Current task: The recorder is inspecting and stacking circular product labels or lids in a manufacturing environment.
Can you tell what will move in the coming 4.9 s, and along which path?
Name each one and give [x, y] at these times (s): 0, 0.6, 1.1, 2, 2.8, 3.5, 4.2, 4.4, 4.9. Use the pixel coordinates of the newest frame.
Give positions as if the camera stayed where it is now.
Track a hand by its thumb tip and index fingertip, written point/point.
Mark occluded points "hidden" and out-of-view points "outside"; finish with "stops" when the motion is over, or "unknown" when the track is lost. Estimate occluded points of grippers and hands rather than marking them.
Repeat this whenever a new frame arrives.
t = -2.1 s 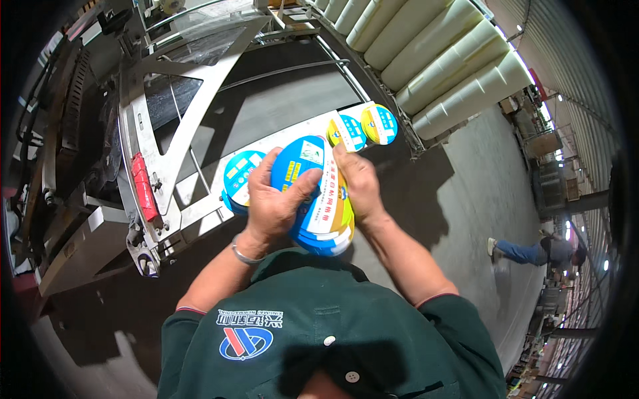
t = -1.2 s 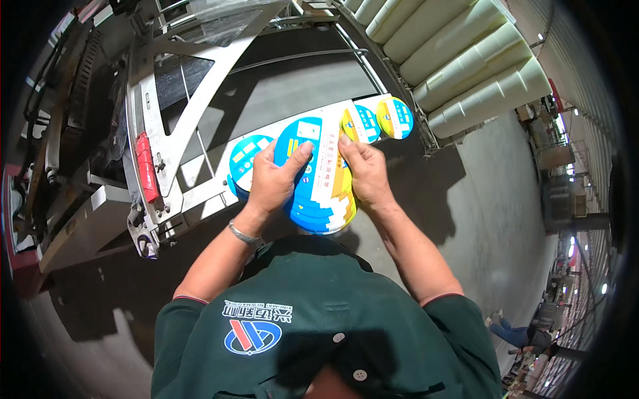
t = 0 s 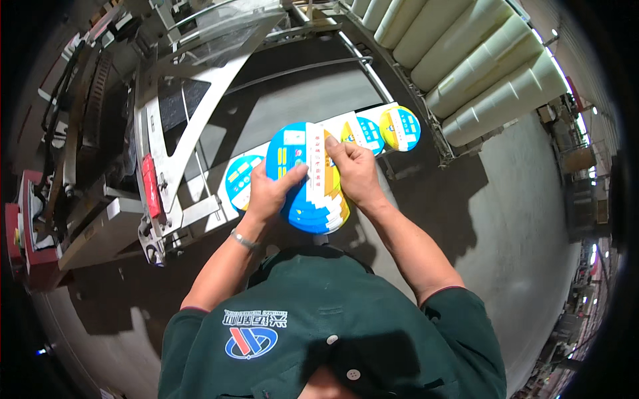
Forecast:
stack of round blue and yellow labels: [307, 177] [349, 162] [363, 157] [383, 145] [366, 163] [366, 172] [359, 164] [356, 148] [346, 155]
left hand: [300, 164]/[299, 155] [342, 144]/[337, 139] [381, 143]/[370, 134] [396, 125]/[390, 120] [365, 137]/[365, 134] [365, 139]/[366, 139] [355, 128]/[360, 130] [351, 131]/[354, 133] [340, 154]/[330, 147]
right hand: [329, 142]/[316, 152] [377, 142]/[361, 150] [381, 134]/[361, 140] [403, 120]/[381, 124] [390, 132]/[365, 138] [381, 141]/[358, 145] [374, 132]/[352, 136] [382, 122]/[359, 133] [377, 161]/[366, 160]

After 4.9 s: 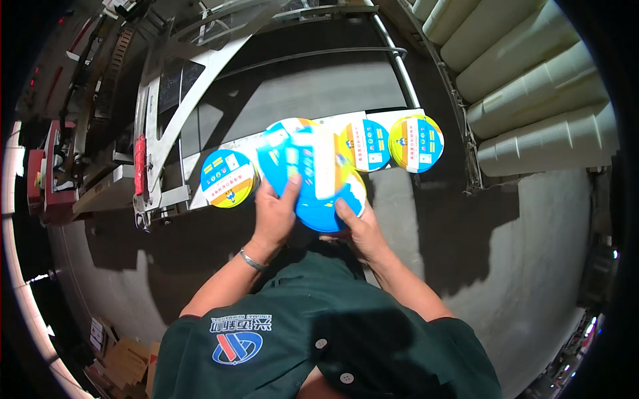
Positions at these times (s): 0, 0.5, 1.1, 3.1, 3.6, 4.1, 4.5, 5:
stack of round blue and yellow labels: [315, 175] [346, 193] [353, 243] [337, 147] stops
stack of round blue and yellow labels: [227, 179] [227, 179] [227, 179] [210, 181] [213, 188] [176, 221] [175, 245] [165, 245]
left hand: [291, 179]/[288, 165] [323, 189]/[326, 180] [342, 226]/[345, 204] [198, 213]/[198, 215] [190, 215]/[194, 214] [144, 223]/[153, 202] [140, 238]/[148, 224] [132, 247]/[131, 229]
right hand: [340, 195]/[337, 186] [361, 207]/[360, 186] [357, 219]/[355, 203] [205, 186]/[222, 158] [184, 193]/[200, 177] [150, 235]/[159, 196] [152, 246]/[168, 245] [145, 237]/[157, 241]

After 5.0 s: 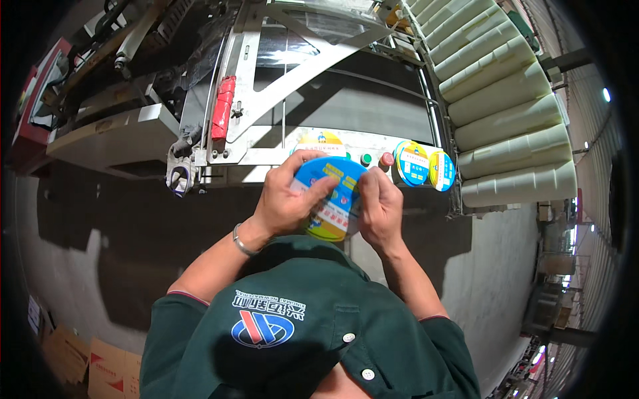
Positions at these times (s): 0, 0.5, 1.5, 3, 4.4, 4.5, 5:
stack of round blue and yellow labels: [330, 197] [328, 188] [320, 201] [361, 199] [353, 212] [357, 206] [367, 199]
left hand: [329, 184]/[324, 163] [331, 179]/[327, 145] [334, 200]/[320, 171] [360, 198]/[345, 166] [368, 185]/[364, 161] [370, 175]/[367, 162] [374, 173]/[373, 163]
right hand: [362, 175]/[348, 187] [359, 173]/[357, 162] [368, 169]/[360, 178] [407, 173]/[397, 154] [381, 167]/[362, 159] [386, 162]/[363, 159] [394, 169]/[379, 175]

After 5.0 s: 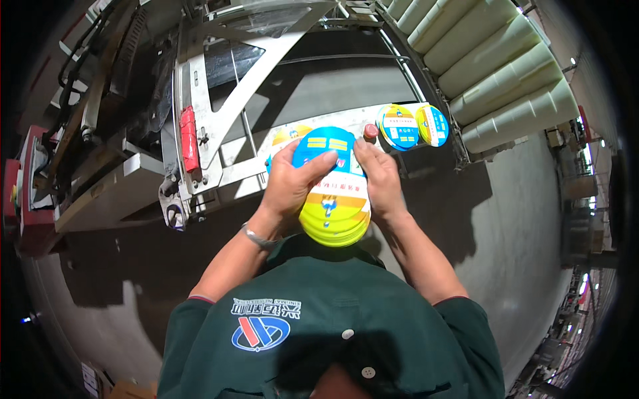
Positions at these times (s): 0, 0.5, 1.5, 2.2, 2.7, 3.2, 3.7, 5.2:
stack of round blue and yellow labels: [332, 187] [332, 192] [320, 178] [345, 181] [352, 181] [385, 167] [423, 160] [444, 148]
left hand: [330, 158]/[331, 146] [333, 177]/[329, 155] [312, 146]/[317, 135] [335, 150]/[338, 141] [345, 147]/[348, 141] [381, 144]/[378, 138] [415, 135]/[409, 134] [442, 128]/[438, 129]
right hand: [356, 144]/[342, 156] [359, 141]/[343, 150] [341, 130]/[318, 135] [361, 146]/[340, 147] [372, 144]/[350, 151] [412, 136]/[392, 149] [435, 145]/[423, 145] [452, 134]/[438, 135]

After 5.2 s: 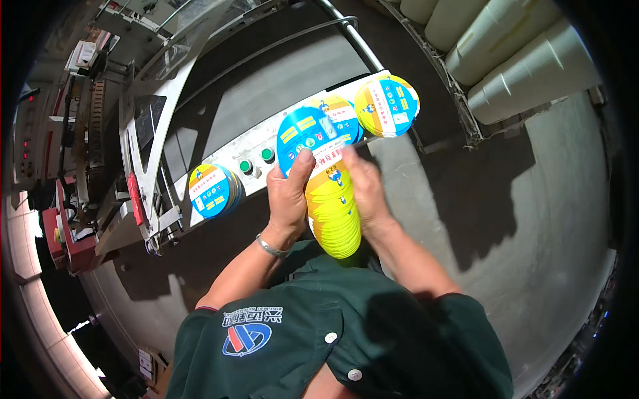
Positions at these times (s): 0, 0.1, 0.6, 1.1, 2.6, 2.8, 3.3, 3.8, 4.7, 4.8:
stack of round blue and yellow labels: [323, 181] [323, 182] [309, 178] [303, 179] [561, 214] [569, 204] [585, 162] [583, 129] [564, 95] [561, 92]
left hand: [300, 154]/[310, 149] [300, 152]/[310, 149] [280, 157]/[292, 151] [276, 159]/[283, 153] [573, 199]/[568, 202] [580, 188]/[576, 193] [589, 146]/[587, 150] [588, 117]/[587, 119] [573, 105]/[564, 92] [571, 106]/[563, 94]
right hand: [344, 148]/[321, 154] [338, 149]/[315, 155] [327, 145]/[305, 160] [315, 169]/[304, 172] [573, 213]/[564, 212] [578, 204]/[569, 199] [592, 165]/[588, 161] [589, 132]/[585, 128] [573, 94]/[568, 89] [570, 93]/[566, 88]

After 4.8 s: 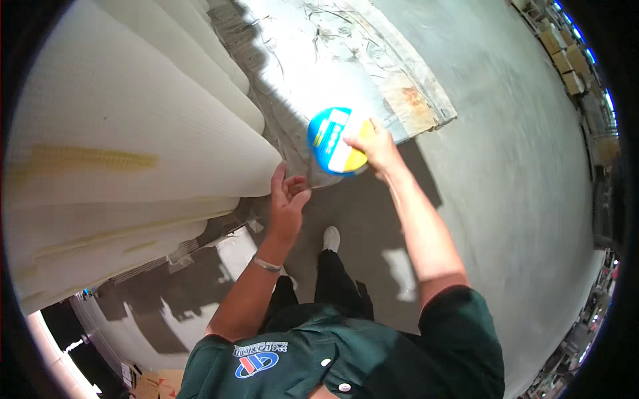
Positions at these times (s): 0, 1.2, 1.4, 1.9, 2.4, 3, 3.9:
stack of round blue and yellow labels: [339, 141] hidden hidden hidden hidden hidden [168, 207]
thick stack of round blue and yellow labels: [83, 281] [83, 281] [83, 281] [81, 278] [84, 290] [96, 303] [238, 298]
left hand: [303, 194]/[287, 166] [115, 341]/[115, 337] [96, 329]/[96, 326] [76, 298]/[81, 293] [76, 301]/[78, 296] [85, 317]/[83, 304] [192, 317]/[208, 293]
right hand: [344, 141]/[356, 122] [118, 319]/[118, 313] [86, 309]/[85, 302] [70, 289]/[72, 277] [72, 300]/[75, 290] [85, 316]/[86, 302] [211, 319]/[237, 305]

